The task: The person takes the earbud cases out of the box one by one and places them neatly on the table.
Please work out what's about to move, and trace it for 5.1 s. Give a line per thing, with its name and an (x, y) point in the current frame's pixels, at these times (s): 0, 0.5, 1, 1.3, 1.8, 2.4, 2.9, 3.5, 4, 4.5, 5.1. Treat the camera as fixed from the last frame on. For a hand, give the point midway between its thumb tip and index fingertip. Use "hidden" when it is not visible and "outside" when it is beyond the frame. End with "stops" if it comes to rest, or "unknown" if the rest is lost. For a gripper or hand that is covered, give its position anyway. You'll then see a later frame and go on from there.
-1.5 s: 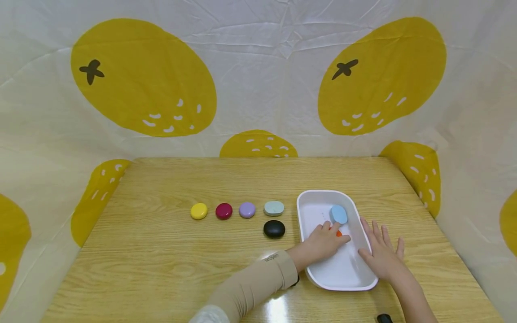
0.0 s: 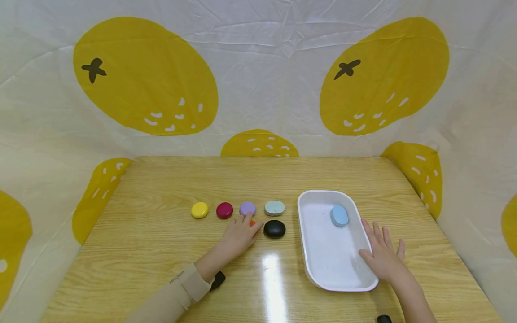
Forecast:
light blue oval earbud case: (339, 215) (339, 215) (339, 215) (339, 215) (339, 215) (341, 217) (341, 218) (340, 220) (335, 209) (301, 200) (236, 213)
left hand: (258, 232) (257, 235) (266, 226) (290, 218) (333, 220) (344, 223) (345, 223) (346, 226) (340, 213) (306, 202) (240, 215)

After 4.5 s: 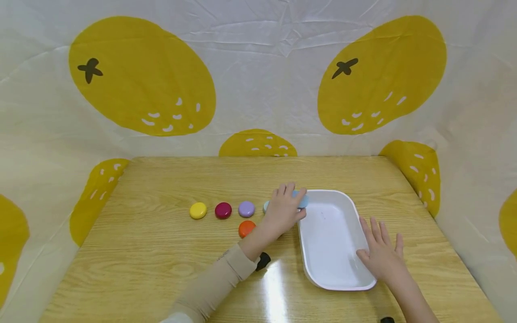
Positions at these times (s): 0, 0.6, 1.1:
light blue oval earbud case: (300, 199) (235, 213) hidden
left hand: (305, 202) (238, 215) unknown

